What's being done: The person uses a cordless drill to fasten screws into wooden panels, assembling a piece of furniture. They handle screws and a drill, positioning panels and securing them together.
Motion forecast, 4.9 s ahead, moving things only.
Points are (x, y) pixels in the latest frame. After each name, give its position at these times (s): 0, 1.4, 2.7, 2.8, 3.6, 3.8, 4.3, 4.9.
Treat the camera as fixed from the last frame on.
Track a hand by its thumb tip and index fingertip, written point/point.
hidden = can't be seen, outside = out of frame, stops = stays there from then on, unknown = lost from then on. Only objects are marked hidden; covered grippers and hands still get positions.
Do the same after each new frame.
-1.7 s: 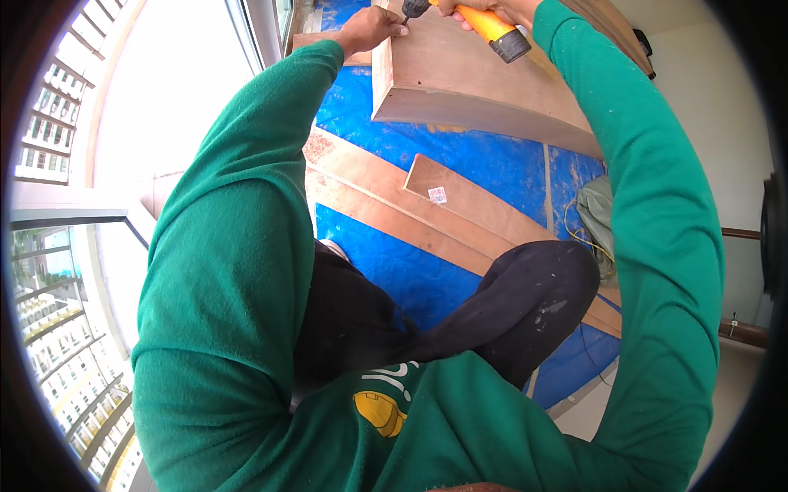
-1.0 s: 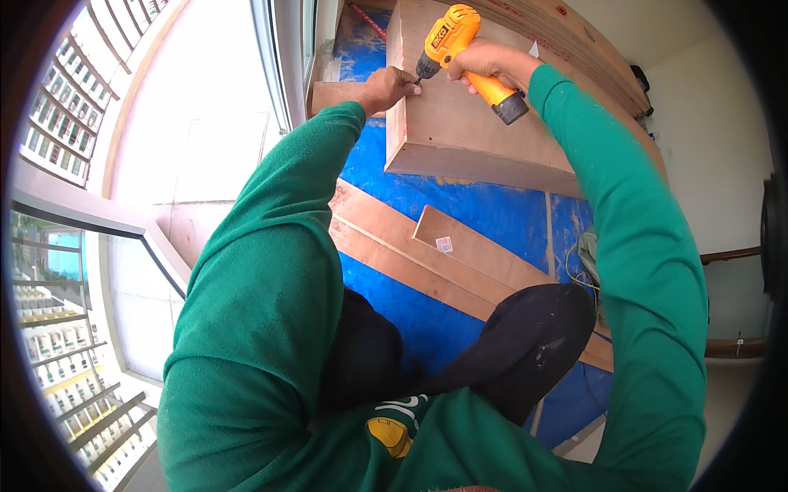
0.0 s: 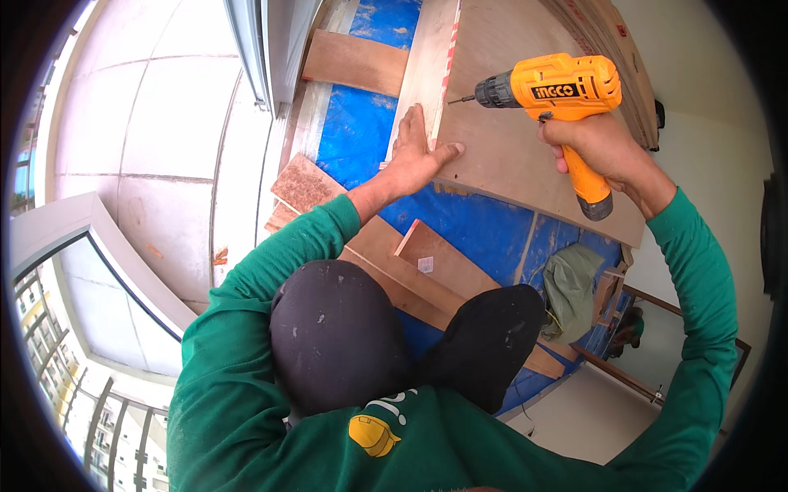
orange cordless drill: (564, 93) (560, 110) (617, 294) (592, 331) (680, 437) (692, 418) (688, 347) (670, 350)
left hand: (459, 149)/(412, 108) (464, 156)/(418, 112) (442, 141)/(416, 92) (436, 139)/(419, 88) (191, 403)/(183, 375) (208, 308)/(203, 275) (599, 140)/(592, 134) (563, 117)/(558, 110)
right hand: (543, 135)/(539, 130) (540, 144)/(540, 144) (585, 302)/(588, 283) (572, 349)/(571, 335) (668, 463)/(666, 454) (685, 444)/(679, 435) (692, 362)/(685, 358) (673, 358)/(665, 349)

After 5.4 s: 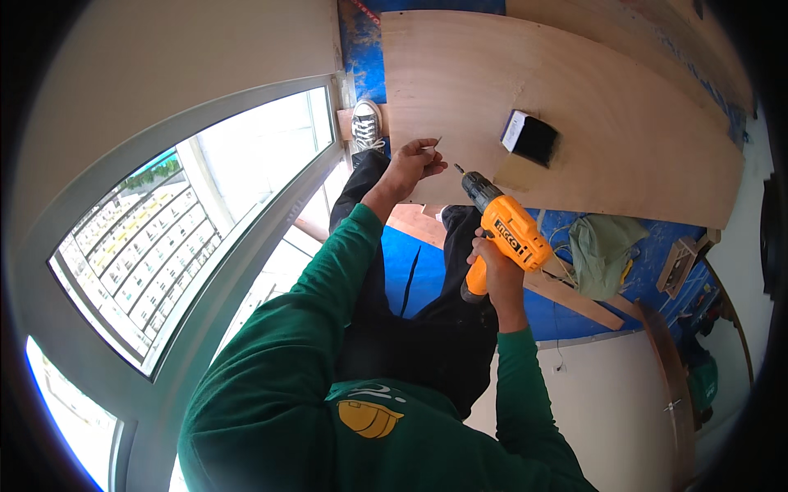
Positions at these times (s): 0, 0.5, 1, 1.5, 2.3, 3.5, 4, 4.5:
orange cordless drill: (507, 231) (460, 146) (437, 154) (433, 155) (418, 77) (418, 72) (418, 71) (415, 63)
small black screw: (437, 143) (396, 89) (396, 108) (395, 102) (396, 66) hidden hidden hidden
left hand: (433, 148)/(436, 145) (398, 88)/(409, 90) (388, 103)/(396, 104) (390, 97)/(398, 97) (398, 66)/(408, 61) (402, 65)/(407, 62) (403, 70)/(414, 65) (404, 64)/(415, 60)
right hand: (477, 241)/(480, 231) (435, 162)/(439, 152) (408, 165)/(415, 161) (413, 167)/(420, 155) (403, 93)/(418, 88) (408, 89)/(417, 82) (407, 88)/(416, 82) (404, 82)/(407, 79)

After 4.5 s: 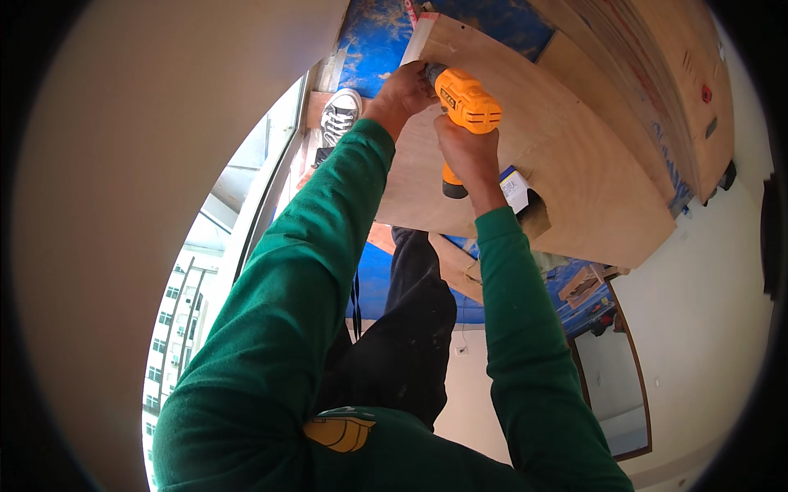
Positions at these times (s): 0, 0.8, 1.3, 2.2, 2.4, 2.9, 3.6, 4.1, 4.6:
orange cordless drill: (465, 102) (461, 107) (458, 102) (447, 93) (446, 91) (441, 91) (486, 308) (543, 225) (550, 211)
left hand: (426, 61)/(440, 61) (423, 87)/(404, 65) (418, 89)/(410, 68) (417, 91)/(409, 69) (417, 91)/(410, 69) (416, 89)/(409, 72) (299, 174)/(290, 162) (350, 261)/(334, 232) (345, 241)/(332, 212)
right hand: (445, 121)/(447, 114) (440, 124)/(448, 118) (444, 124)/(450, 113) (436, 121)/(444, 108) (436, 117)/(446, 108) (439, 114)/(451, 108) (457, 298)/(460, 298) (519, 217)/(528, 221) (436, 286)/(446, 280)

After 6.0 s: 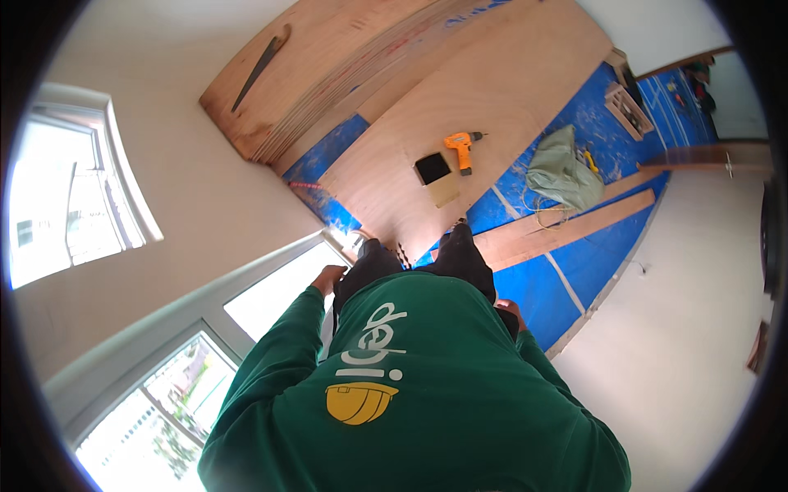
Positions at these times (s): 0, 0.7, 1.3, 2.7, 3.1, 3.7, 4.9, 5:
left hand: (347, 264)/(348, 269) (353, 265)/(355, 266) (320, 217)/(322, 219) unknown
right hand: (492, 303)/(494, 304) (524, 249)/(525, 242) (472, 320)/(473, 317) (491, 284)/(490, 281) (500, 273)/(496, 274) (477, 295)/(473, 301) (482, 274)/(481, 277) (483, 274)/(482, 277)

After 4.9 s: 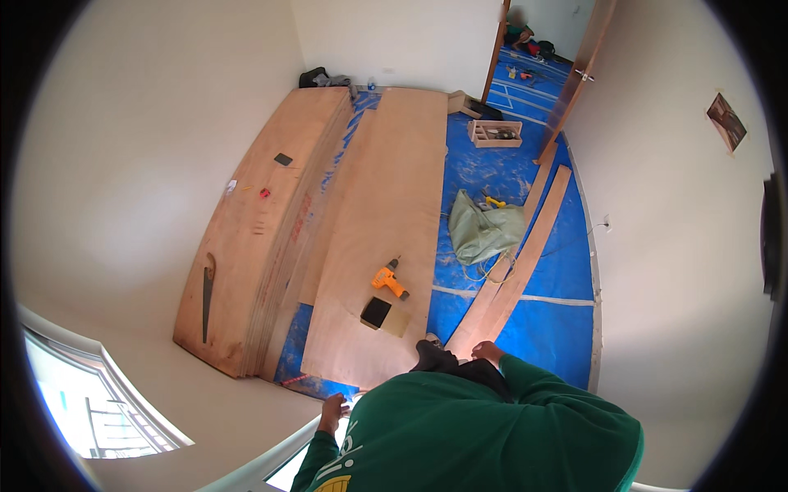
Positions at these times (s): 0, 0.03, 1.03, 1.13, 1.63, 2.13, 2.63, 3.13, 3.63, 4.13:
left hand: (345, 391)/(347, 390) (349, 394)/(349, 393) (355, 368)/(358, 369) (356, 370)/(359, 370) (356, 363)/(361, 364) (360, 391)/(364, 391) (370, 416)/(372, 417) (300, 395)/(301, 395) (301, 411)/(303, 415) (285, 403)/(290, 409)
right hand: (468, 355)/(470, 357) (469, 354)/(471, 357) outside outside/(188, 488) (197, 484)/(184, 467) (202, 435)/(192, 413) (448, 268)/(450, 274) (487, 333)/(489, 335) (465, 390)/(467, 391) (431, 383)/(432, 385)

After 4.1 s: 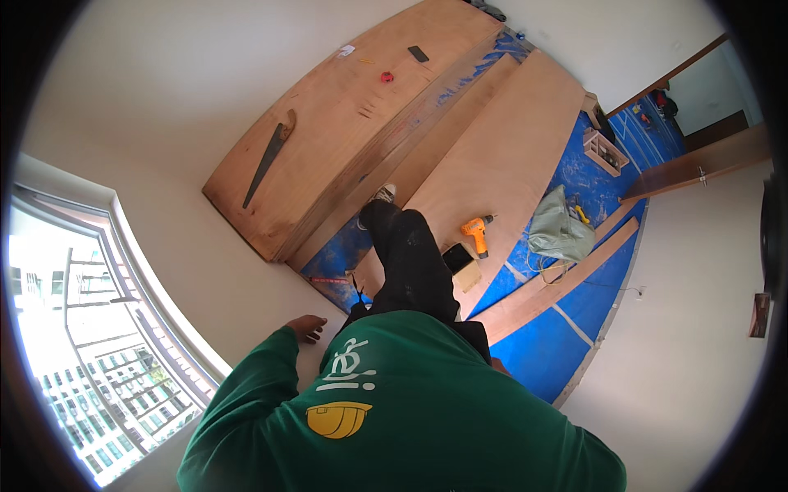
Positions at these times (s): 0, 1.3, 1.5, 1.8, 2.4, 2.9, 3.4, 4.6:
left hand: (327, 320)/(323, 325) (322, 166)/(324, 174) (333, 129)/(332, 136) (337, 96)/(336, 103) (343, 124)/(338, 128) (431, 43)/(428, 49) (423, 83)/(420, 88) (424, 75)/(420, 81)
right hand: (478, 355)/(476, 356) (432, 300)/(428, 301) (406, 282)/(405, 282) (447, 212)/(444, 215) (377, 257)/(374, 257) (465, 189)/(458, 191) (422, 206)/(420, 206) (480, 169)/(478, 171)

